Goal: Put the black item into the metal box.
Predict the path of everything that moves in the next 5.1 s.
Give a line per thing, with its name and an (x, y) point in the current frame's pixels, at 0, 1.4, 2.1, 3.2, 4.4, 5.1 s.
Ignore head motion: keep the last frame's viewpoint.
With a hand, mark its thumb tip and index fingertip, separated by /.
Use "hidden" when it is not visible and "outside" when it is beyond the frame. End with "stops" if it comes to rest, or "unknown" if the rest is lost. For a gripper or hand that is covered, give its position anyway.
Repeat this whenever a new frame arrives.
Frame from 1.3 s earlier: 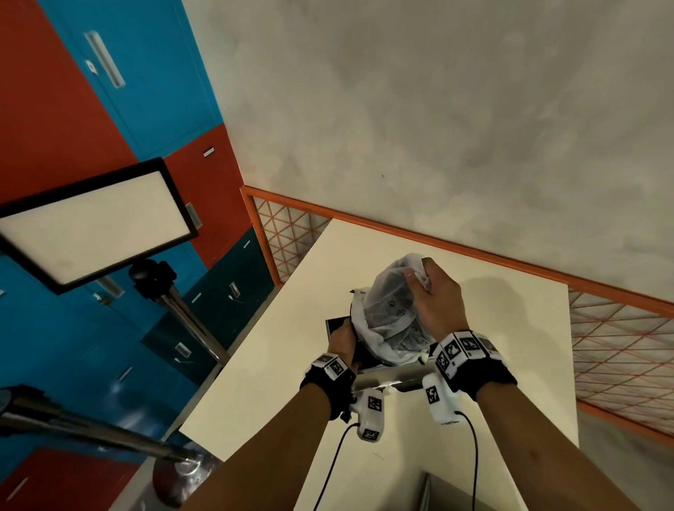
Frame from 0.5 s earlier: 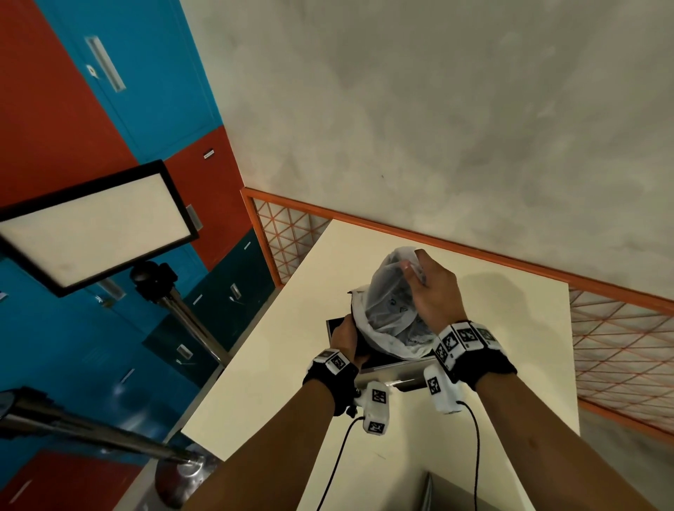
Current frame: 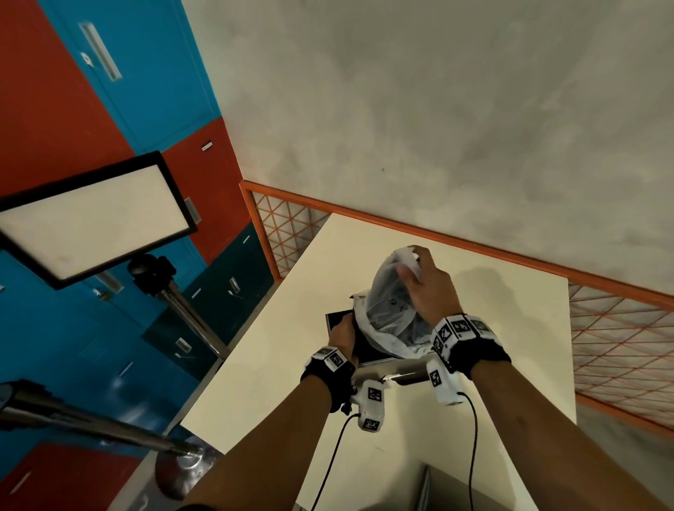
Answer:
translucent white plastic bag: (392, 305) (399, 309) (398, 318) (407, 315) (406, 319) (411, 312)
left hand: (361, 316)/(367, 321) (365, 317)/(370, 322) (370, 352)/(367, 334) (386, 351)/(365, 311) (386, 352)/(371, 319) (390, 358)/(367, 310)
right hand: (401, 263)/(409, 250) (417, 280)/(423, 270) (394, 325)/(410, 293) (418, 341)/(432, 312) (411, 335)/(422, 296) (420, 324)/(424, 313)

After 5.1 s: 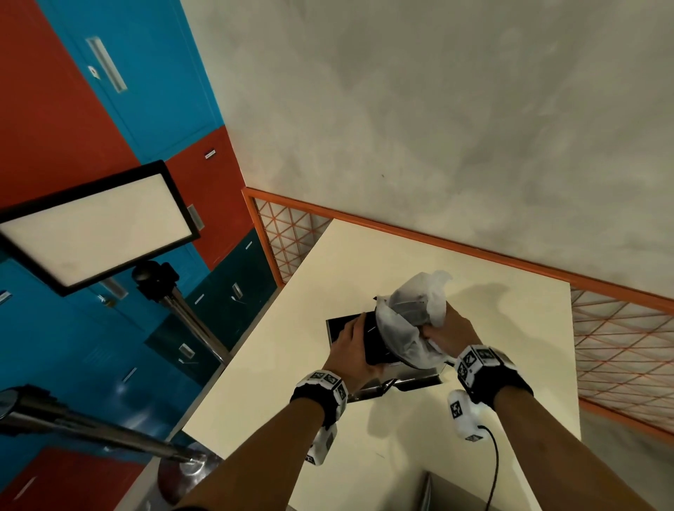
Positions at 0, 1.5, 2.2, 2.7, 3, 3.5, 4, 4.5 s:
translucent white plastic bag: (411, 318) (401, 305) (401, 317) (405, 314) (406, 313) (407, 309) (410, 313) (411, 320)
left hand: (390, 364)/(367, 315) (373, 351)/(378, 339) (374, 341)/(383, 314) (379, 340)/(382, 333) (389, 344)/(391, 326) (397, 332)/(397, 327) (384, 334)/(386, 332) (356, 355)/(361, 337)
right hand: (420, 330)/(423, 318) (412, 295)/(411, 281) (407, 324)/(411, 289) (408, 313)/(420, 245) (420, 308)/(412, 281) (419, 313)/(421, 310) (429, 308)/(429, 310) (425, 311)/(427, 306)

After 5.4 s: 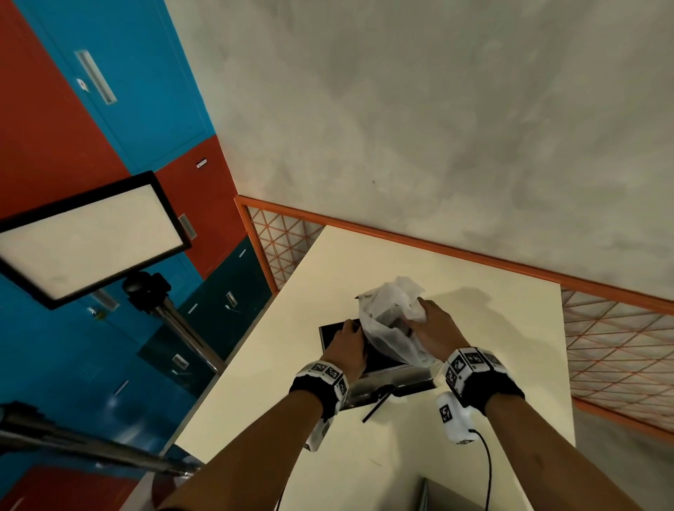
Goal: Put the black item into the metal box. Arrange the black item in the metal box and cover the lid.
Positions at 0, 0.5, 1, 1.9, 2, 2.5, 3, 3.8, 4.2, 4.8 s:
translucent white plastic bag: (392, 318) (444, 287) (442, 298) (357, 347) (340, 352) (283, 382) (275, 423) (283, 424) (264, 404) (264, 404)
bundle of black straws: (375, 351) (394, 335) stops
left hand: (364, 346)/(368, 323) (372, 358)/(362, 326) (355, 360)/(372, 323) (328, 339)/(324, 325) (304, 346)/(302, 335) (224, 384)/(231, 387) (257, 419)/(246, 415) (257, 415)/(233, 391) (346, 372)/(340, 335) (376, 371)/(360, 331)
right hand: (408, 320)/(411, 314) (440, 294)/(447, 284) (456, 282)/(445, 308) (380, 328)/(373, 340) (355, 332)/(356, 342) (300, 359)/(302, 351) (280, 417)/(306, 401) (348, 418)/(353, 427) (388, 406)/(381, 412) (381, 402)/(375, 406)

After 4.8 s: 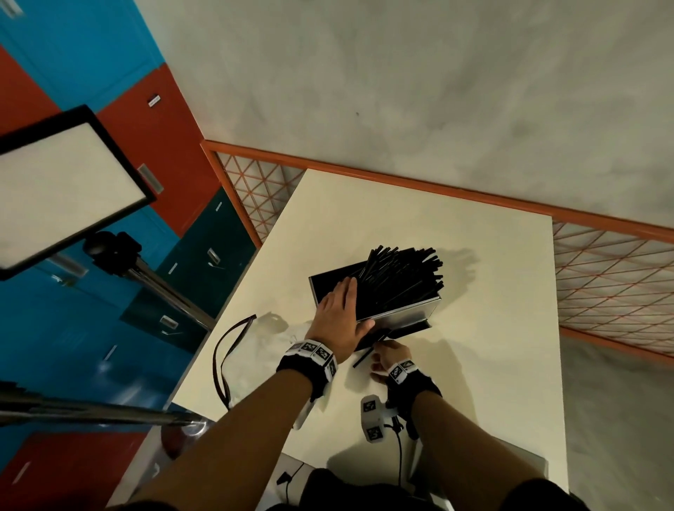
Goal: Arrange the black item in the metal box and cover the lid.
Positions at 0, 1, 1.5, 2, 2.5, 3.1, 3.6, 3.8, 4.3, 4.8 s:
single black straw: (365, 355) (389, 375) (370, 268) hidden hidden hidden hidden hidden hidden hidden
rectangular metal box: (385, 314) (385, 314) (385, 314) (385, 314) (391, 325) (397, 329) stops
left hand: (371, 316)/(352, 277) (365, 309)/(350, 275) (358, 301)/(357, 281) (371, 326)/(374, 317) (378, 321)/(368, 309) (393, 320)/(358, 271) stops
right hand: (377, 345)/(371, 349) (420, 371)/(418, 371) (386, 275)/(386, 276) (414, 237)/(410, 240) (414, 270)/(419, 261) (414, 268)/(412, 266) (407, 283)/(425, 279) (396, 300)/(418, 279) (396, 306)/(412, 283) (402, 316)/(403, 288)

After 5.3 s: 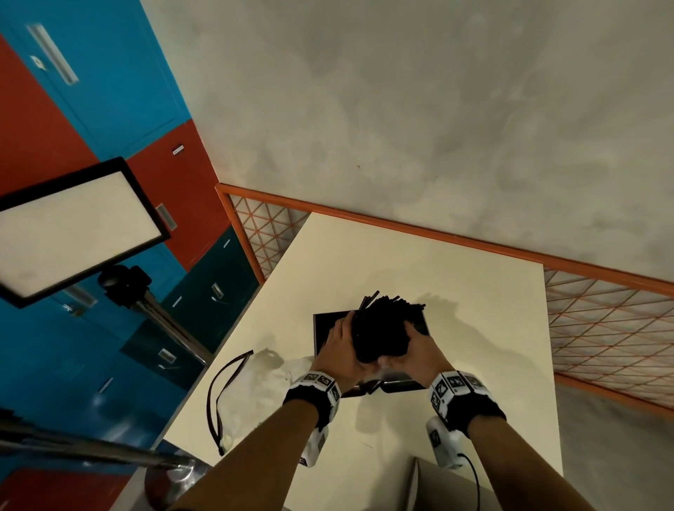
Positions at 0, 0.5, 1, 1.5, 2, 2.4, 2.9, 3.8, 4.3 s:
bundle of black straws: (382, 329) (386, 325) (395, 324) (393, 328) (392, 329) (391, 329) (386, 329) (385, 331) (393, 332)
left hand: (386, 360)/(353, 312) (387, 360)/(354, 309) (379, 355)/(369, 302) (376, 352)/(366, 306) (378, 354)/(358, 310) (379, 355)/(359, 311) (378, 355)/(360, 311) (385, 362)/(367, 309) (386, 364)/(373, 317)
right hand: (382, 361)/(391, 323) (393, 346)/(395, 341) (394, 331)/(395, 326) (416, 348)/(416, 340) (409, 362)/(412, 357) (410, 372)/(406, 361) (396, 353)/(392, 346) (403, 344)/(400, 343) (420, 346)/(413, 337)

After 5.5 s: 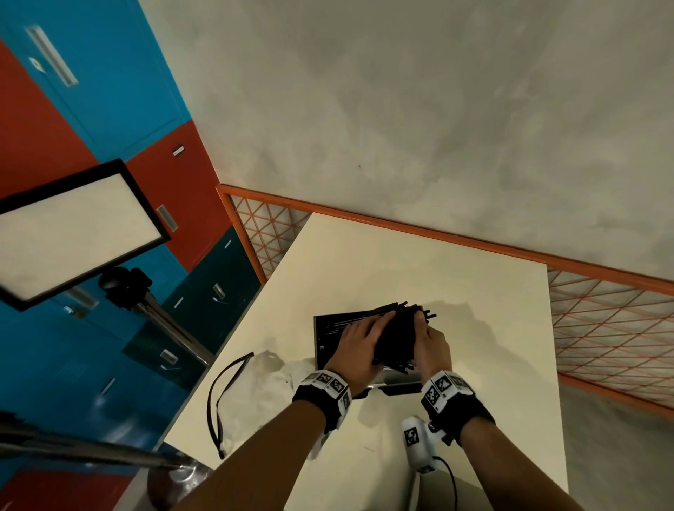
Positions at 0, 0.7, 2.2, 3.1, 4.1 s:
left hand: (381, 361)/(390, 310) (369, 360)/(356, 312) (358, 364)/(355, 316) (366, 366)/(371, 315) (374, 359)/(372, 317)
right hand: (418, 309)/(404, 332) (423, 309)/(429, 300) (425, 319)/(415, 312) (403, 311)/(403, 306) (408, 309)/(409, 302)

